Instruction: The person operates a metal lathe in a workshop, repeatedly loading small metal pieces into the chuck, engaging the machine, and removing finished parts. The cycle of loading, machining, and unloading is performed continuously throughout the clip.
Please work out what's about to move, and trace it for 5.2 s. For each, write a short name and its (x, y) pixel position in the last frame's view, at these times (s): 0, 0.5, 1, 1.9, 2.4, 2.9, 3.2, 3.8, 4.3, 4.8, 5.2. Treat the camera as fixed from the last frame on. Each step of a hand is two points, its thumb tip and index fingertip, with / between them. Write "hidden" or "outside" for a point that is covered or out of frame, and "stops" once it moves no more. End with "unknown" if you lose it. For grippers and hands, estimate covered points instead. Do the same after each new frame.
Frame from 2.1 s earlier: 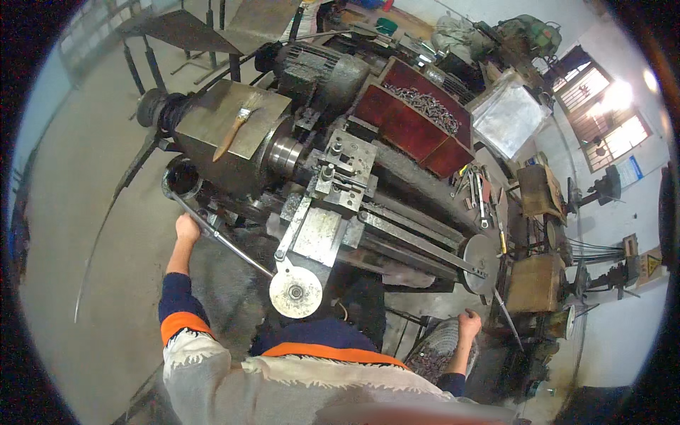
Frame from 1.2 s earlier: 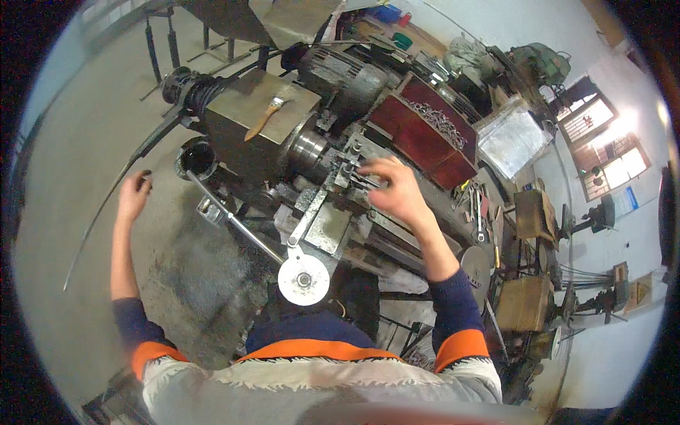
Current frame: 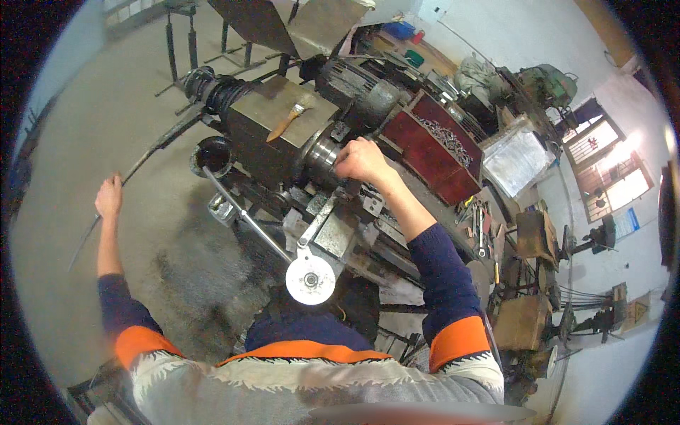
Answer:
long steel chuck clamping lever: (134, 169) (164, 196) (170, 185) stops
small metal sleeve: hidden hidden (363, 214) (399, 237) hidden hidden hidden hidden hidden hidden hidden
small metal sleeve: hidden hidden hidden hidden hidden hidden hidden hidden (398, 273) (363, 245) (337, 214)
left hand: (118, 174)/(114, 182) (162, 213)/(149, 223) (255, 203)/(255, 191) (397, 244)/(398, 238) (324, 219)/(326, 216) (257, 215)/(263, 205) (268, 210)/(268, 203) (268, 212)/(265, 202) (353, 231)/(349, 221) (364, 248)/(351, 247) (338, 220)/(325, 226)
right hand: (344, 169)/(342, 162) (341, 173)/(346, 166) (378, 251)/(363, 224) (418, 273)/(397, 250) (442, 212)/(436, 199) (407, 282)/(411, 264) (438, 373)/(441, 371) (429, 370)/(431, 372) (392, 296)/(402, 273) (367, 280)/(362, 259) (347, 249)/(344, 235)

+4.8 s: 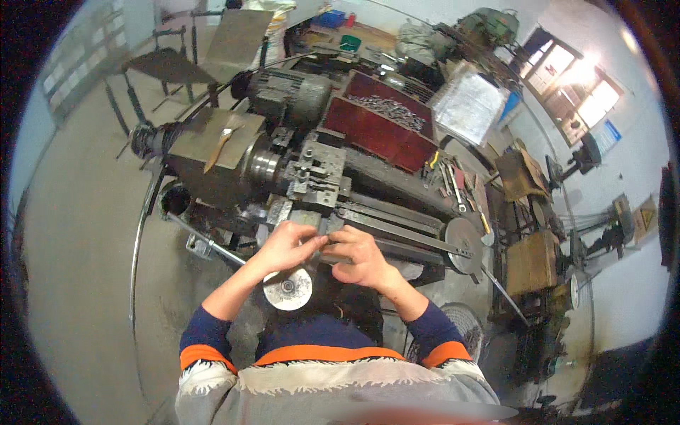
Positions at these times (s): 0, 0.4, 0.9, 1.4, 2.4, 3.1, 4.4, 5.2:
long steel chuck clamping lever: (137, 244) (137, 244) (137, 244) (136, 254) (111, 227) stops
chrome feed lever with white disc: (216, 246) (216, 246) (216, 246) (216, 246) (216, 246) (216, 246) (218, 251) (209, 278)
steel feed lever with grey disc: (506, 296) (506, 296) (506, 296) (506, 296) (506, 296) (505, 295) (478, 309) (489, 298)
small metal sleeve: (323, 238) (287, 217) (284, 170) (280, 173) (282, 167) hidden hidden hidden
left hand: (324, 241)/(313, 244) (289, 222)/(281, 231) (175, 223)/(170, 207) (140, 296)/(129, 285) (136, 235)/(135, 230) (177, 249)/(171, 242) (176, 212)/(169, 210) (155, 262)/(152, 261)
right hand: (337, 270)/(325, 252) (306, 247)/(298, 234) (295, 185)/(294, 176) (290, 179)/(287, 176) (295, 183)/(289, 169) (482, 274)/(492, 262) (475, 319)/(480, 321) (488, 303)/(492, 307)

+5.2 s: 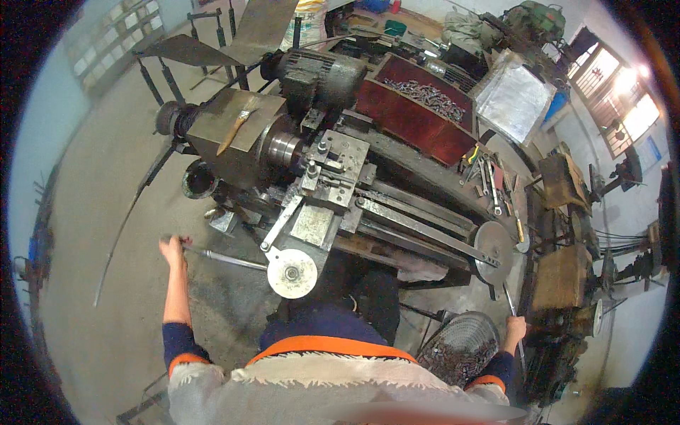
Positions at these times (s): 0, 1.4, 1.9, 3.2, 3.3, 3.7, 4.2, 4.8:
long steel chuck clamping lever: (132, 207) (132, 207) (132, 207) (132, 207) (131, 211) (155, 228) (137, 234) (137, 234)
chrome feed lever with white disc: (221, 257) (210, 280) stops
steel feed lever with grey disc: (513, 313) (527, 319) stops
small metal sleeve: hidden hidden hidden hidden hidden hidden (341, 151) (306, 192)
left hand: (176, 236)/(173, 235) (154, 258)/(157, 260) (212, 218)/(206, 213) (112, 221)/(110, 223) (118, 230)/(119, 237) (155, 251)/(151, 262) (244, 191)/(251, 192) (293, 185)/(312, 196)
right hand: (511, 319)/(514, 323) (520, 310)/(529, 304) (261, 329)/(253, 291) (301, 161)/(301, 157) (303, 159)/(304, 153) (302, 160)/(307, 150) (364, 168)/(345, 151) (308, 223)/(305, 207)

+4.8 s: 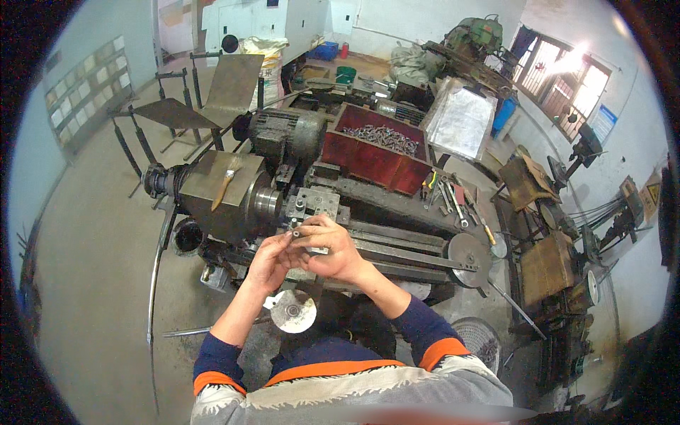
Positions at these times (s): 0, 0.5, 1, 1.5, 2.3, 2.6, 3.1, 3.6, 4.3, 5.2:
long steel chuck clamping lever: (154, 278) (154, 278) (154, 278) (153, 283) (129, 260) stops
chrome feed lever with white disc: (207, 330) (207, 330) (207, 330) (207, 330) (207, 330) (207, 330) (207, 330) (215, 323) (215, 314) (228, 278)
steel feed lever with grey disc: (515, 307) (515, 307) (515, 307) (515, 307) (515, 307) (515, 307) (515, 305) (504, 317) (491, 318) (492, 319)
small metal sleeve: (296, 234) (289, 246) (281, 208) (282, 205) (292, 204) hidden hidden hidden hidden hidden
left hand: (283, 230)/(300, 237) (290, 246)/(288, 256) (209, 241)/(205, 234) (159, 315)/(150, 315) (143, 259)/(141, 250) (209, 282)/(203, 277) (184, 307)/(182, 304) (161, 313)/(161, 312) (159, 299)/(158, 295) (189, 243)/(187, 242)
right hand: (301, 260)/(297, 246) (308, 270)/(292, 259) (291, 214)/(289, 208) (287, 209)/(287, 206) (308, 204)/(304, 197) (402, 225)/(396, 214) (496, 287)/(500, 281) (494, 317)/(500, 316) (490, 322)/(496, 325) (491, 326)/(497, 328)

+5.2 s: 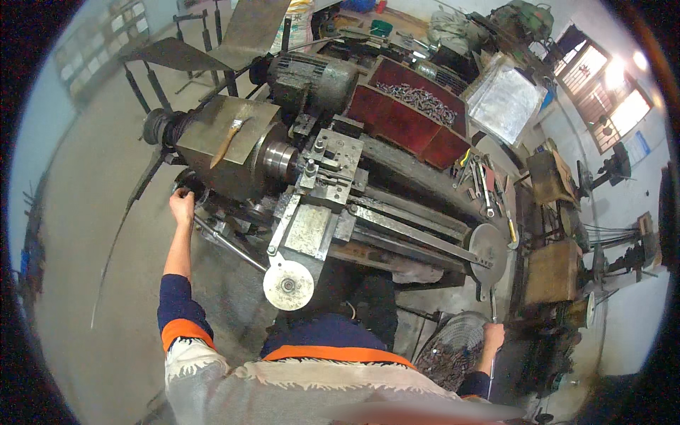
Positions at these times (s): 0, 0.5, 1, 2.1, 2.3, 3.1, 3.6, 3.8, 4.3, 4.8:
long steel chuck clamping lever: (123, 221) (123, 221) (123, 221) (123, 221) (123, 221) (133, 213) (149, 226) (152, 216) (153, 212) (151, 204)
steel feed lever with grey disc: (494, 322) (522, 309) (518, 318) stops
left hand: (191, 193)/(188, 191) (191, 192)/(187, 192) (184, 212)/(180, 210) (175, 238)/(172, 229) (118, 232)/(113, 224) (116, 249)/(115, 252) (155, 255)/(144, 255) (161, 231)/(160, 232) (159, 228)/(158, 231) (154, 223)/(151, 224)
right hand: (491, 326)/(495, 329) (515, 299)/(518, 300) (501, 313)/(516, 306) (437, 103)/(440, 92) (370, 136)/(362, 118) (300, 161)/(303, 156) (307, 162)/(301, 150) (353, 182)/(337, 165) (426, 126)/(428, 110) (491, 271)/(496, 259)

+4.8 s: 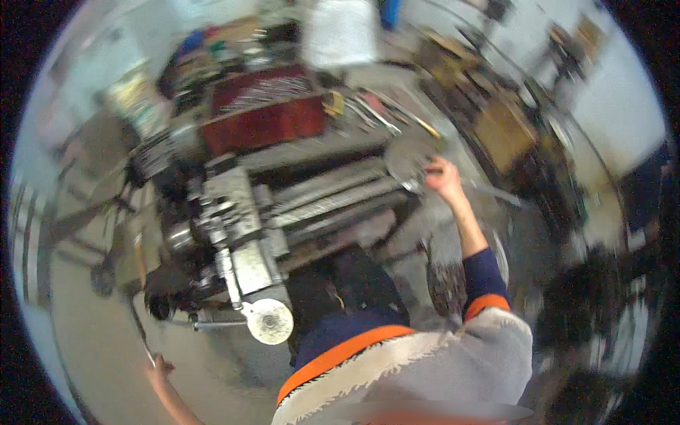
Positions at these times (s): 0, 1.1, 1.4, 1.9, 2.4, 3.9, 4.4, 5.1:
long steel chuck clamping lever: (143, 342) (146, 350) (159, 372) (159, 372) (159, 372) (166, 364) (138, 363) (141, 361)
small metal sleeve: hidden hidden hidden (271, 267) (245, 271) (203, 229) (208, 227) hidden
left hand: (158, 354)/(158, 356) (163, 367)/(146, 358) (226, 288)/(214, 274) (269, 268)/(269, 270) (244, 276)/(241, 274) (189, 395)/(178, 395) (144, 399)/(141, 398) (193, 327)/(190, 326)
right hand: (430, 177)/(427, 163) (467, 249)/(471, 244) (384, 253)/(371, 232) (304, 286)/(273, 275) (271, 281)/(255, 278) (215, 231)/(209, 228) (217, 228)/(213, 224) (387, 175)/(380, 163)

